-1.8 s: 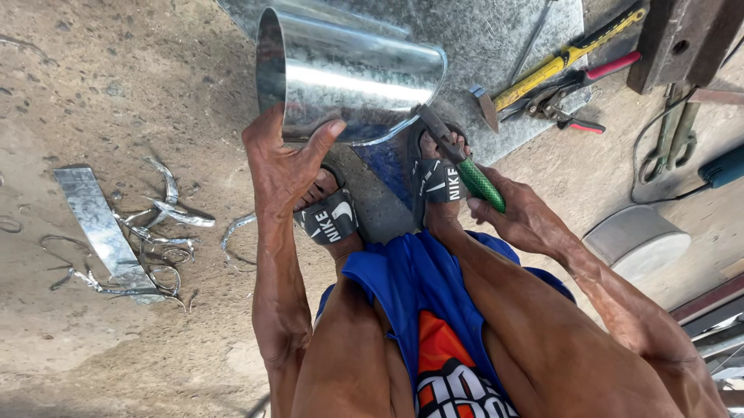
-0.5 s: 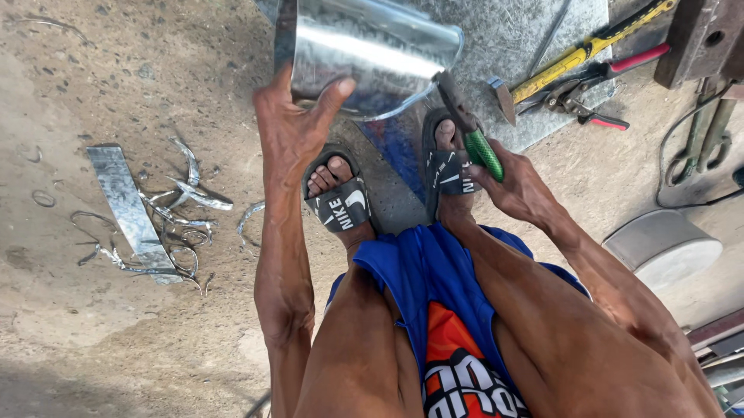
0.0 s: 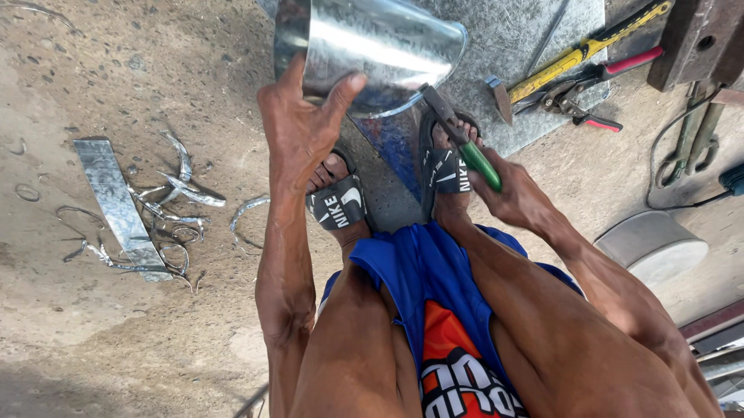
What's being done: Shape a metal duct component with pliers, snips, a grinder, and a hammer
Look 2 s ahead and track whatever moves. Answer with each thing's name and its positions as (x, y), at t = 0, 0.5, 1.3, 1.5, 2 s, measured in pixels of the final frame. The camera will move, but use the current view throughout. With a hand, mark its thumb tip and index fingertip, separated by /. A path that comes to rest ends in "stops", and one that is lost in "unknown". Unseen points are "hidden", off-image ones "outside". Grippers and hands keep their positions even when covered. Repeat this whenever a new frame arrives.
small galvanized metal duct section: (372, 52) (369, 44) (376, 25) (381, 19) (365, 16)
green-handled pliers: (460, 137) (460, 134) (451, 120) (454, 123) (448, 96)
left hand: (360, 86)/(328, 103) (360, 79)/(315, 39) (350, 47)/outside (352, 42)/outside (333, 16)/outside
right hand: (470, 182)/(468, 166) (471, 187)/(472, 144) (464, 173)/(462, 129) (462, 175)/(460, 131) (458, 145)/(460, 101)

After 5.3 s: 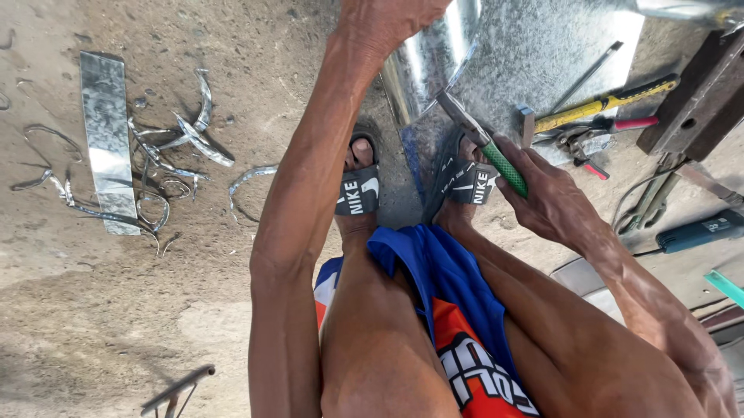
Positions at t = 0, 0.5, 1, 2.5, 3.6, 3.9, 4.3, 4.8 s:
small galvanized metal duct section: hidden hidden (432, 34) (473, 8) (493, 0) (523, 14) (515, 18) (498, 35)
green-handled pliers: (482, 142) (471, 141) (482, 132) (491, 172) (533, 192) stops
red-handled tin snips: (587, 137) (587, 137) (587, 137) (587, 137) (587, 137) (580, 156) (542, 190) (504, 172)
right hand: (497, 189)/(495, 147) (485, 176)/(478, 149) (494, 183)/(492, 137) (492, 220)/(493, 172) (604, 171)/(636, 126) (589, 185)/(613, 153) (539, 224)/(538, 228) (532, 219)/(517, 176)

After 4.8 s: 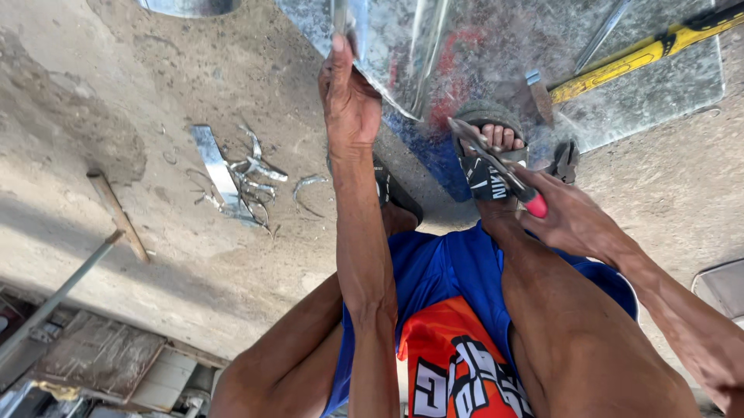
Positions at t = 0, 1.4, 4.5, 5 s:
small galvanized metal duct section: (392, 49) (406, 60) (415, 55) (411, 52)
red-handled tin snips: (498, 166) (443, 156) (436, 154) (434, 156)
left hand: (338, 49)/(355, 25) (348, 56)/(361, 36) (367, 35)/(373, 6) (354, 33)/outside
right hand: (518, 221)/(509, 170) (461, 216)/(450, 171) (459, 206)/(448, 197) (453, 212)/(440, 194)

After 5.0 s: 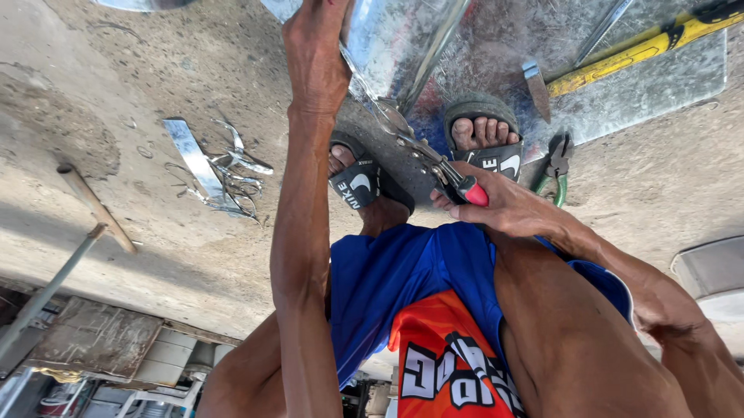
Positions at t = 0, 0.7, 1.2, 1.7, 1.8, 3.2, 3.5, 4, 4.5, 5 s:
left hand: (336, 20)/outside (356, 11)/outside (333, 1)/outside (335, 18)/outside (334, 12)/outside (345, 23)/outside (345, 25)/outside (354, 33)/outside (365, 36)/outside (350, 29)/outside

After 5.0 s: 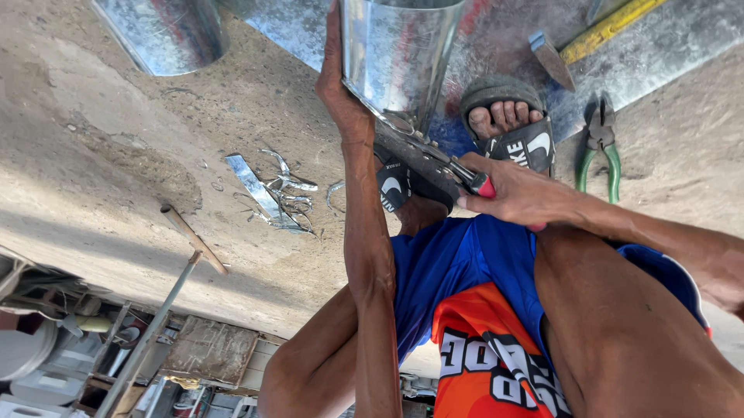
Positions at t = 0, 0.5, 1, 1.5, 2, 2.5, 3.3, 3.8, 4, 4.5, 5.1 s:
small galvanized metal duct section: (399, 56) (404, 58) (405, 54) (410, 56) (412, 61) (406, 58) (412, 50) (420, 54) (419, 54) (411, 51) (409, 65)
red-handled tin snips: (439, 157) (444, 156) (441, 153) (443, 157) (442, 158) (451, 155) (440, 156) (450, 153) (447, 150) (462, 157) (448, 157)
left hand: (339, 53)/(333, 22) (343, 49)/(338, 13) (343, 55)/(341, 22) (347, 54)/(346, 21) (352, 57)/(350, 27) (349, 61)/(348, 30) (365, 66)/(359, 37) (375, 69)/(364, 41) (389, 64)/(364, 38) (374, 72)/(351, 47) (382, 72)/(357, 58)
right hand: (462, 206)/(457, 186) (469, 204)/(466, 185) (465, 205)/(465, 190) (463, 207)/(457, 195) (464, 200)/(460, 190) (461, 203)/(456, 190) (463, 201)/(465, 190) (470, 196)/(466, 187) (467, 193)/(465, 183) (486, 213)/(462, 170) (461, 209)/(454, 185)

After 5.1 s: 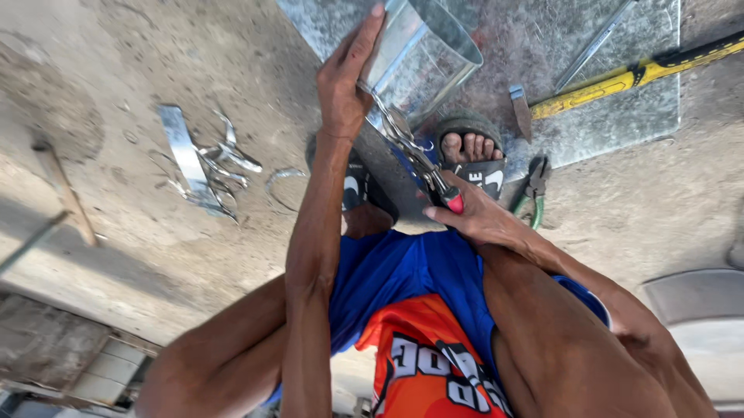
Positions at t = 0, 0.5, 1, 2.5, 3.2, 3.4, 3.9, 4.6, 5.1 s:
small galvanized metal duct section: (416, 64) (418, 56) (422, 50) (425, 58) (426, 49) (426, 45) (433, 41) outside outside
red-handled tin snips: (423, 163) (434, 161) (439, 152) (440, 154) (418, 154) (416, 158) (419, 161) (578, 190) (556, 190)
left hand: (384, 62)/(375, 37) (372, 55)/(370, 34) (365, 62)/(370, 33) (369, 55)/(381, 34) (385, 53)/(382, 23) (391, 48)/(385, 13) (386, 32)/(393, 4) outside (346, 17)/outside
right hand: (425, 214)/(419, 191) (429, 211)/(422, 193) (430, 207)/(422, 183) (433, 202)/(424, 174) (435, 192)/(447, 190) (439, 189)/(446, 190) (445, 206)/(442, 165) (570, 227)/(618, 205) outside

